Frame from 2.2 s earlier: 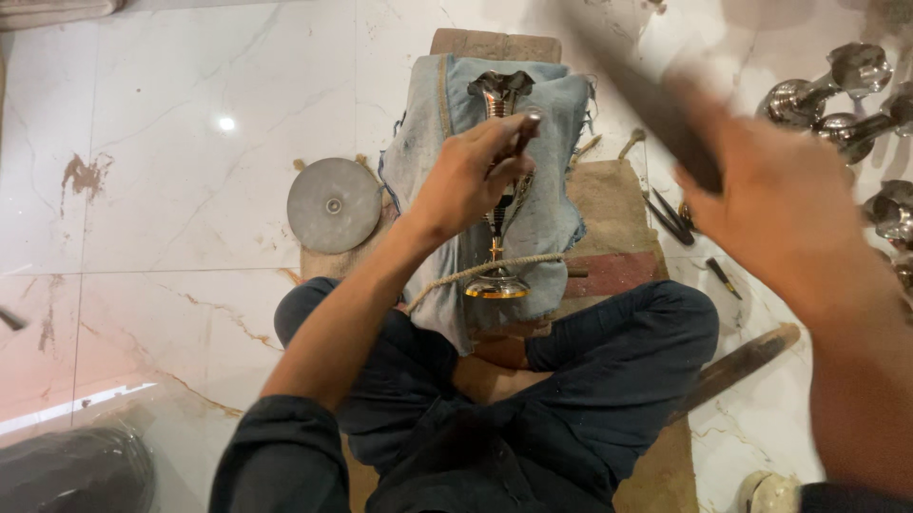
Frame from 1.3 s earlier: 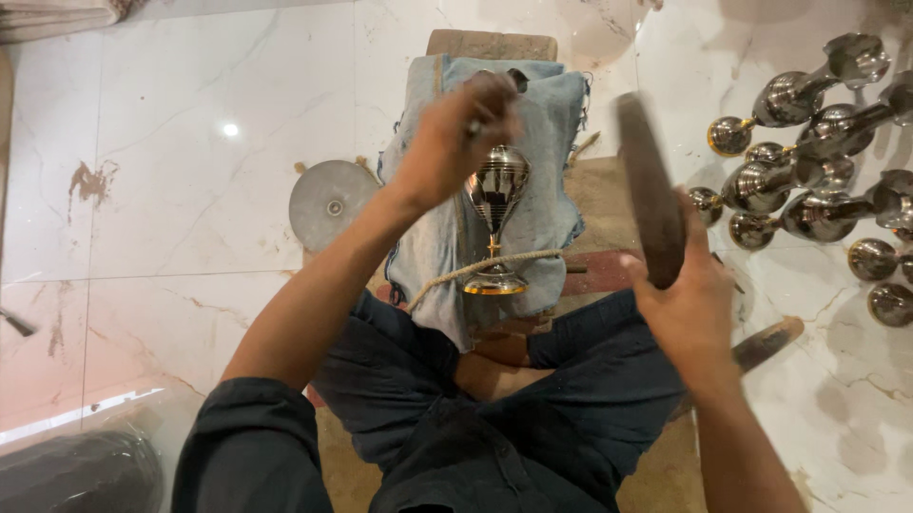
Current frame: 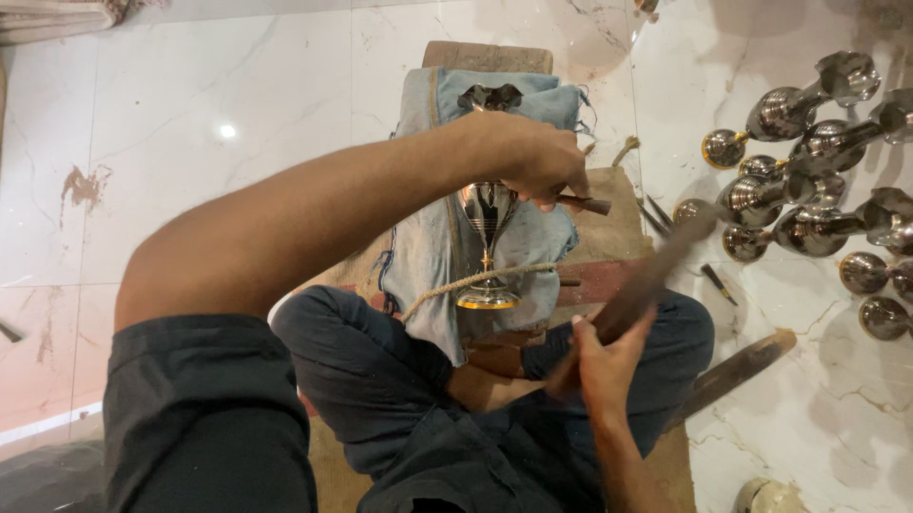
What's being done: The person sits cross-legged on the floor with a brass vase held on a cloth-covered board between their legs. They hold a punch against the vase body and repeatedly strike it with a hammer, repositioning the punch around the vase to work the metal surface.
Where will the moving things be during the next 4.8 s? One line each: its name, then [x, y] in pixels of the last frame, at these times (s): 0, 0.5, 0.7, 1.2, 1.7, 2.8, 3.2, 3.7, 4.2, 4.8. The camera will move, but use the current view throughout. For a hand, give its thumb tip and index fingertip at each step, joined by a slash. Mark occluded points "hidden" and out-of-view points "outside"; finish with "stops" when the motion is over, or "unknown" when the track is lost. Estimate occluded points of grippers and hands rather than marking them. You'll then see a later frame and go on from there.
dark wooden striking stick: [628, 302] [663, 280] [645, 240] [680, 150] [620, 237] [678, 259] [692, 163] [643, 174] [718, 198] [629, 269]
metal punch: [573, 201] [576, 171] [574, 172] [523, 138] [559, 143] [571, 178] [534, 149] [491, 157] [561, 166] [569, 204]
left hand: [545, 212]/[569, 211] [548, 190]/[573, 172] [548, 190]/[566, 176] [528, 162]/[527, 123] [551, 173]/[576, 126] [547, 193]/[573, 178] [532, 176]/[536, 147] [520, 172]/[514, 146] [544, 190]/[580, 148] [543, 215]/[588, 199]
right hand: [576, 321]/[630, 280] [608, 300]/[681, 263] [626, 283]/[692, 230] [693, 180]/[706, 60] [631, 274]/[626, 191] [626, 281]/[675, 243] [686, 200]/[726, 100] [667, 230]/[656, 144] [656, 240]/[697, 186] [608, 294]/[654, 265]

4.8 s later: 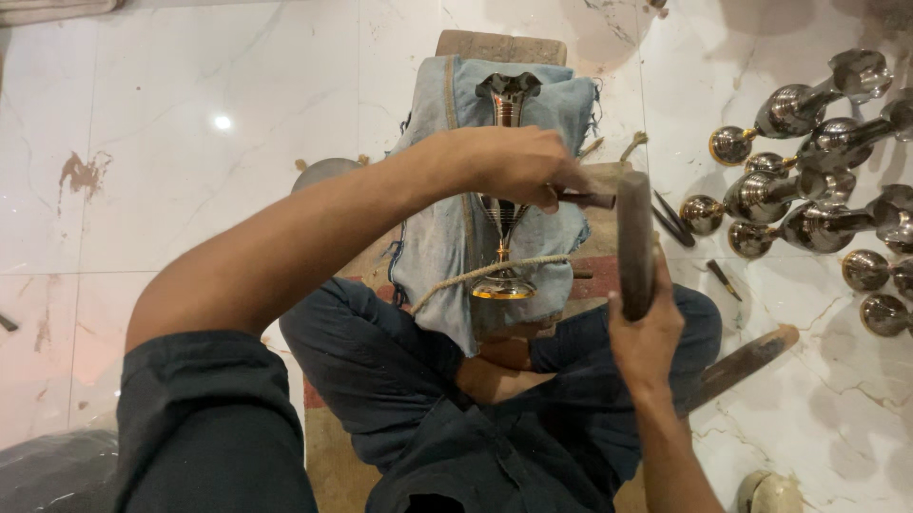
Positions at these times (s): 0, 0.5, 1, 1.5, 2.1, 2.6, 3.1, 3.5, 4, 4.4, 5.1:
dark wooden striking stick: [635, 264] [731, 157] [629, 191] [650, 186] [651, 246] [753, 205] [647, 205] [721, 175] [691, 253] [653, 290] [635, 220]
metal punch: [578, 198] [530, 163] [482, 186] [551, 153] [577, 190] [558, 180] [495, 194] [533, 172] [566, 173] [436, 191] [492, 176]
left hand: [552, 208]/[597, 193] [532, 187]/[546, 146] [508, 185]/[492, 176] [546, 182]/[569, 134] [553, 208]/[592, 183] [543, 203]/[576, 168] [522, 198]/[511, 183] [540, 190]/[540, 151] [553, 195]/[581, 157] [473, 191]/[452, 166] [523, 187]/[508, 158]
right hand: [613, 289]/[659, 261] [699, 212]/[724, 123] [699, 220]/[615, 167] [645, 227]/[667, 144] [628, 277]/[662, 251] [670, 248]/[711, 212] [675, 222]/[648, 152] [686, 245]/[745, 165] [658, 289]/[695, 248] [611, 314]/[634, 281] [641, 270]/[645, 182]

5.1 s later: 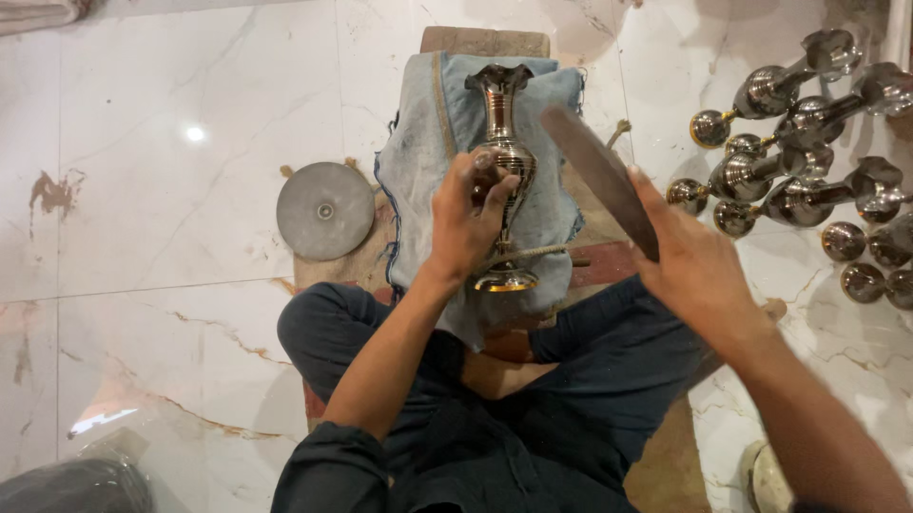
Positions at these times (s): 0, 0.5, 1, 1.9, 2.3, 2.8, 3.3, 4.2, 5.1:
dark wooden striking stick: [625, 207] [625, 168] [695, 218] [661, 266] [695, 232] [682, 225] [666, 158] [720, 131] [703, 230]
metal punch: [482, 171] [495, 170] [555, 176] [572, 202] [563, 185] [544, 182] [485, 165] [549, 156] [573, 177]
left hand: [514, 180]/[498, 152] [512, 187]/[506, 160] [539, 200]/[576, 160] [546, 215]/[589, 192] [543, 206]/[585, 168] [536, 201]/[559, 173] [516, 169]/[488, 143] [541, 180]/[561, 134] [553, 199]/[594, 166]
right hand: [633, 255]/[632, 168] [677, 193]/[597, 142] [637, 249]/[701, 191] [625, 278]/[677, 261] [652, 254]/[706, 214] [680, 252]/[691, 188] [689, 185]/[641, 127] [687, 194]/[767, 109] [663, 257]/[710, 214]

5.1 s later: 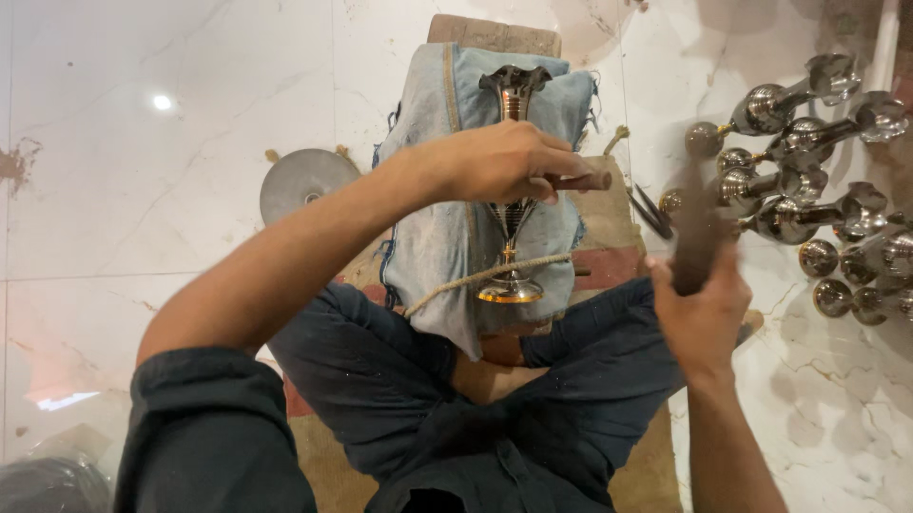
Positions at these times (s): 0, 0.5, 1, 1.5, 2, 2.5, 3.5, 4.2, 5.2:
dark wooden striking stick: [695, 242] [722, 185] [591, 275] [613, 230] [703, 121] [639, 236] [671, 174] [662, 101] [612, 224]
metal punch: [575, 182] [539, 156] [488, 227] [508, 141] [510, 147] [564, 151] [534, 140] [502, 129] [563, 136]
left hand: [553, 203]/[597, 173] [536, 184]/[555, 139] [523, 234]/[506, 212] [527, 160]/[511, 105] [525, 170]/[522, 121] [541, 177]/[584, 133] [532, 157]/[544, 113] [521, 153]/[508, 124] [539, 171]/[577, 120]
right hand: [653, 266]/[703, 227] [694, 206]/[722, 152] [540, 308]/[576, 263] [612, 265]/[634, 187] [681, 179]/[705, 73] [617, 272]/[672, 214] [709, 219]/[682, 124] [664, 138]/[657, 13] [607, 252]/[636, 200]

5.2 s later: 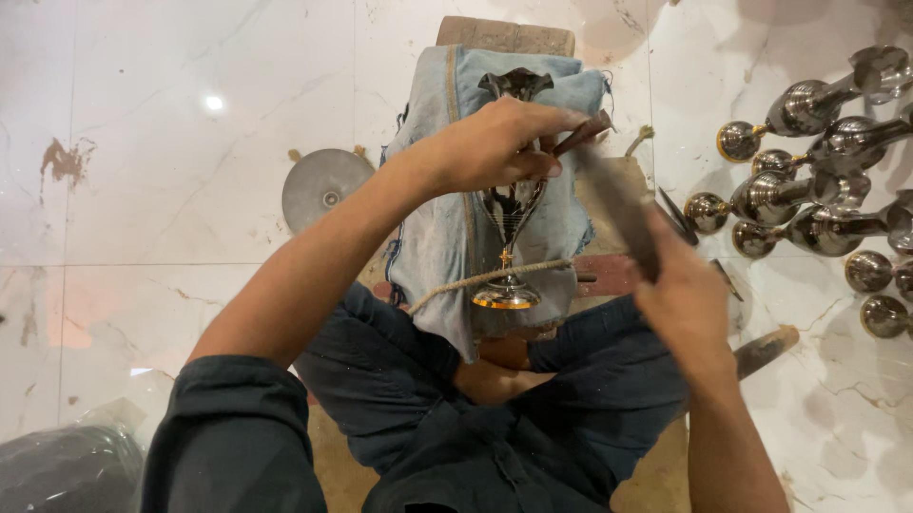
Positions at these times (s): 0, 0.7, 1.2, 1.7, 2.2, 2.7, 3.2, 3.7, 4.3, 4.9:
dark wooden striking stick: [631, 228] [675, 79] [682, 77] [679, 141] [605, 288] [691, 237] [789, 195] [637, 170] [687, 191] [765, 259]
metal punch: [576, 137] [519, 132] [525, 120] [524, 114] [488, 246] [513, 146] [571, 162] [485, 185] [546, 155] [593, 164]
left hand: [551, 173]/[591, 121] [540, 156]/[530, 113] [543, 151]/[531, 105] [530, 139]/[526, 104] [519, 245]/[497, 227] [535, 177]/[532, 120] [552, 191]/[588, 148] [514, 177]/[491, 158] [539, 179]/[561, 139] [558, 183]/[606, 158]
right hand: [624, 258]/[656, 204] [676, 140]/[657, 36] [735, 158]/[678, 47] [722, 202]/[704, 94] [550, 314]/[593, 268] [631, 268]/[688, 224] [711, 215]/[792, 179] [660, 172]/[564, 120] [721, 233]/[710, 159] [701, 255]/[772, 230]

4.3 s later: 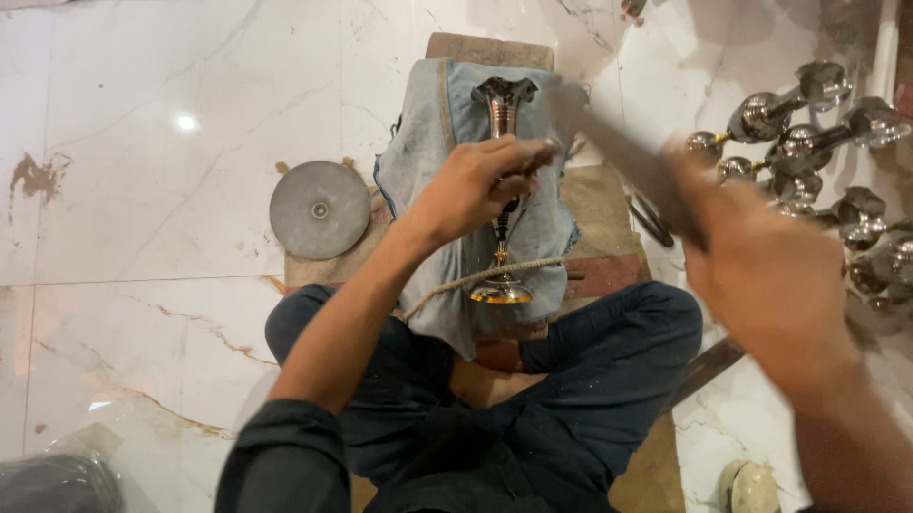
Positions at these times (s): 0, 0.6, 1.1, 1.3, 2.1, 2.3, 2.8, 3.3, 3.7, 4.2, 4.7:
dark wooden striking stick: [663, 192] [735, 256] [747, 174] [794, 149] [633, 122] [623, 118] [689, 160] [673, 117] [679, 122] [706, 102] [695, 211]
metal punch: [531, 162] [575, 171] [571, 156] [565, 143] [494, 162] [488, 164] [469, 160] [469, 156] [480, 145] [506, 148] [561, 170]
left hand: [524, 186]/[545, 147] [543, 189]/[587, 165] [549, 184]/[584, 143] [553, 176]/[577, 129] [522, 169]/[505, 154] [517, 173]/[499, 164] [500, 163]/[474, 151] [498, 164]/[476, 151] [506, 160]/[489, 145] [519, 169]/[514, 127] [539, 194]/[567, 166]
right hand: [696, 231]/[683, 162] [678, 255]/[740, 229] [686, 217]/[769, 161] [705, 197]/[800, 131] [698, 132]/[581, 70] [668, 115]/[538, 65] [679, 168]/[603, 113] [669, 123]/[555, 61] [691, 109]/[583, 51] [668, 160]/[712, 53] [645, 233]/[711, 186]

